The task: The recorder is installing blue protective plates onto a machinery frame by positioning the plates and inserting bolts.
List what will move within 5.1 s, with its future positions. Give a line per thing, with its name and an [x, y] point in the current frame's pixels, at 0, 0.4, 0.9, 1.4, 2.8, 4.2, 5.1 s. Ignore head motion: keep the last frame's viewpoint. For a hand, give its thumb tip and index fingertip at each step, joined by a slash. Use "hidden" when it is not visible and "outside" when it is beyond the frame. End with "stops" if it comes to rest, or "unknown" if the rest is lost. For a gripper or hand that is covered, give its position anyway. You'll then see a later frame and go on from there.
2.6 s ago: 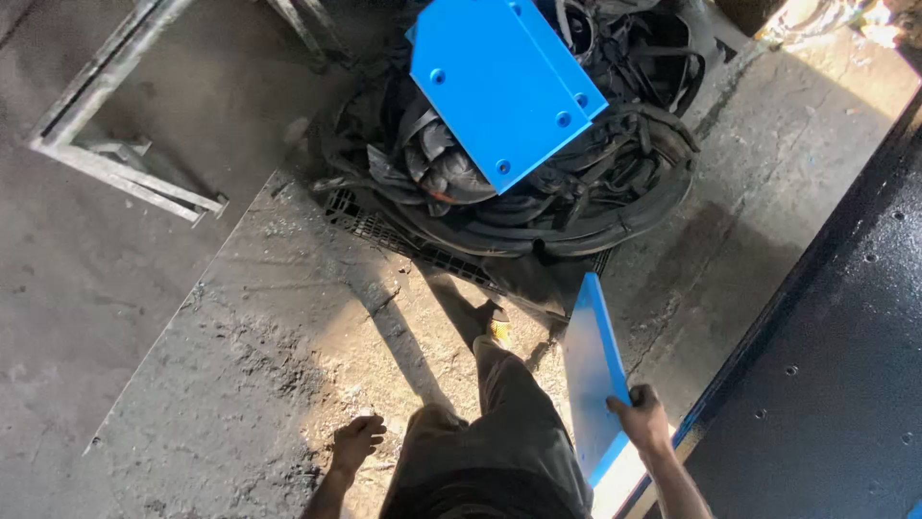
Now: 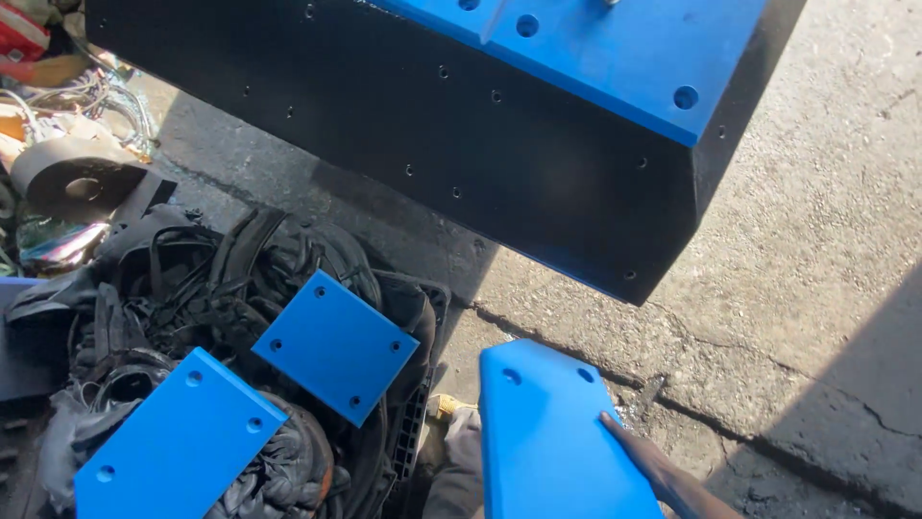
blue plate with cut corner: [555, 440] [615, 371] [541, 270] [543, 247] [543, 227] [547, 220] [548, 213]
left hand: [523, 511]/[518, 476] [504, 360]/[536, 375] [431, 188]/[442, 214] [459, 153]/[455, 160] [425, 228]/[417, 242] [427, 227]/[418, 238] [432, 221]/[423, 235]
right hand: [601, 420]/[590, 447] [691, 377]/[664, 370] [573, 336]/[559, 334] [536, 301]/[516, 305] [603, 328]/[598, 340] [601, 324]/[598, 334] [602, 318]/[601, 325]

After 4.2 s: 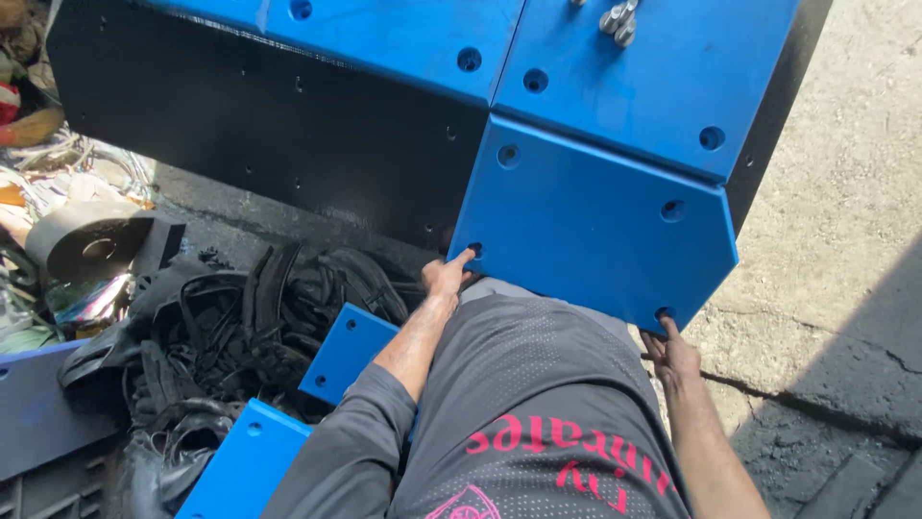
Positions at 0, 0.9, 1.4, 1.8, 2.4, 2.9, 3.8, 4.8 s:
blue plate with cut corner: [594, 223] [596, 218] [598, 213] [602, 224] [572, 223] [576, 226] [574, 236] [588, 228]

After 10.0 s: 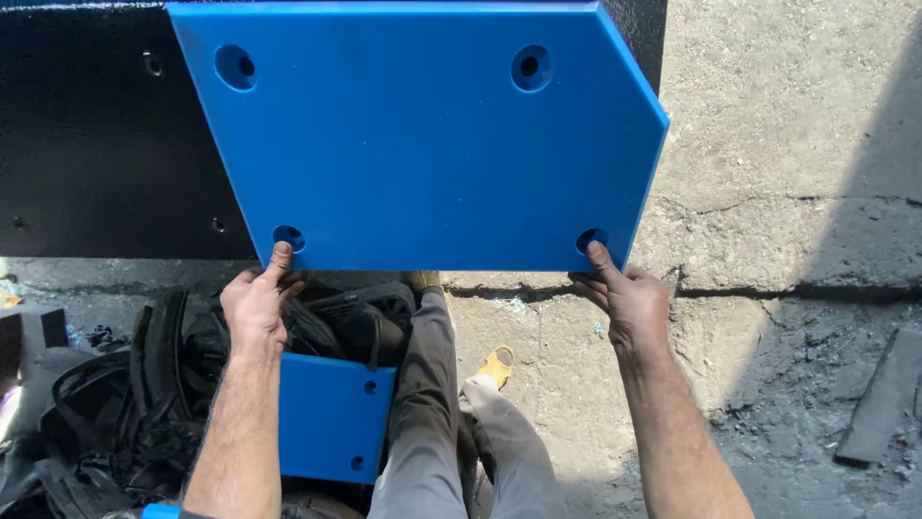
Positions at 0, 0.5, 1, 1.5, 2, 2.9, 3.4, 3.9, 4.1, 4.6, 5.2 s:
blue plate with cut corner: [425, 137] [410, 137] [424, 137] [484, 177] [478, 189] [487, 191] [489, 108] stops
bunch of steel bolts: hidden hidden hidden outside outside outside outside [539, 168] [541, 225] [442, 37] outside
steel hex bolt: hidden hidden hidden hidden hidden hidden hidden [586, 132] [570, 212] [625, 192] [665, 200]
left hand: [285, 243]/[285, 261] [278, 235]/[278, 254] [286, 236]/[284, 259] [318, 258]/[320, 274] [319, 266]/[322, 281] outside outside [561, 133]/[559, 148] [568, 180]/[557, 187] outside/[472, 1] outside
right hand: [597, 245]/[597, 260] [600, 230]/[593, 245] [603, 229]/[596, 246] [632, 262]/[620, 271] [627, 271]/[619, 282] [638, 268]/[643, 278] [650, 173]/[651, 174] [575, 153]/[580, 140] [578, 213]/[568, 197] [645, 208]/[624, 192] [681, 212]/[661, 203]

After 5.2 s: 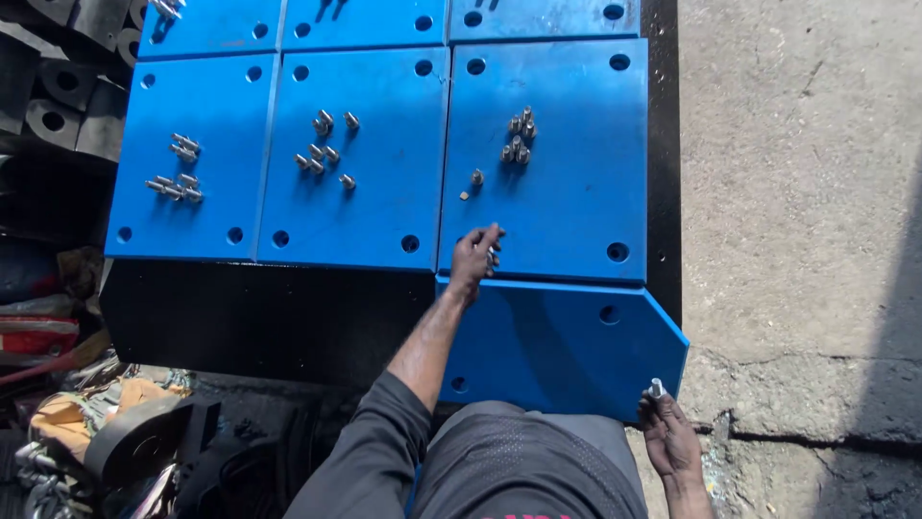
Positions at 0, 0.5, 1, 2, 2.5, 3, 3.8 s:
bunch of steel bolts: [493, 252] [454, 184] [511, 286] [524, 362] [526, 367] [538, 369] [535, 361]
steel hex bolt: [655, 389] [662, 401] [665, 398] [653, 404] [657, 402] [662, 403] [671, 404]
steel hex bolt: [477, 179] [467, 177] [537, 285] [548, 364] [549, 369] [562, 371] [561, 366]
left hand: [492, 226]/[500, 234] [479, 179]/[467, 179] [530, 278]/[522, 279] [544, 362]/[534, 361] [546, 366]/[537, 365] [560, 368]/[550, 369] [554, 363]/[544, 363]
right hand: [665, 398]/[653, 390] [663, 412]/[662, 407] [642, 395]/[660, 401] [638, 408]/[647, 407] [641, 400]/[654, 408] [660, 402]/[661, 421] [654, 399]/[661, 417]

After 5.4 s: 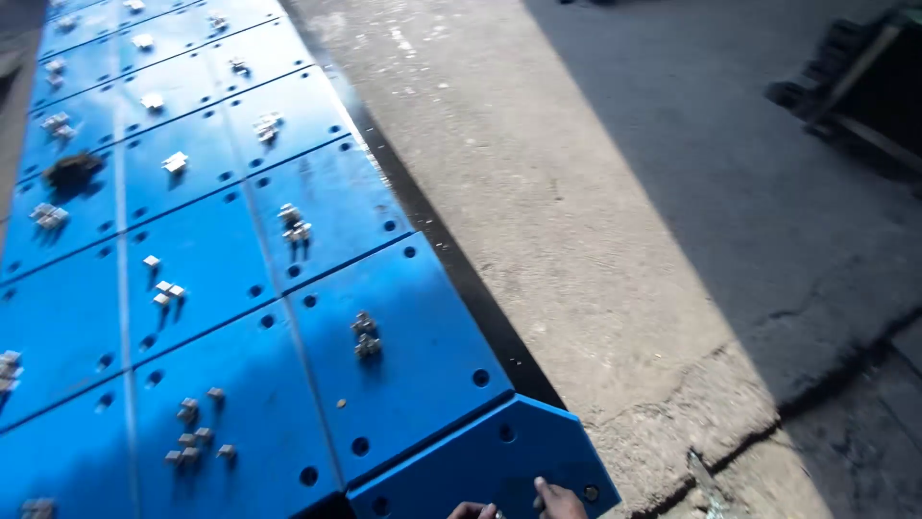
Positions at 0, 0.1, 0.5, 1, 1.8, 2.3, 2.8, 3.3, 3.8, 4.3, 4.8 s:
bunch of steel bolts: hidden [482, 512] [465, 499] outside outside outside outside outside outside outside hidden
steel hex bolt: hidden [498, 508] [461, 493] [477, 423] [467, 427] [462, 432] [450, 431] [439, 431] [419, 442] stops
right hand: [550, 470]/[542, 494] [514, 480]/[513, 496] [499, 488]/[488, 482] [505, 416]/[510, 408] [497, 422]/[509, 415] [492, 418]/[512, 419] [484, 416]/[506, 419] [481, 410]/[503, 409] [467, 432]/[480, 447] outside outside/[386, 516]

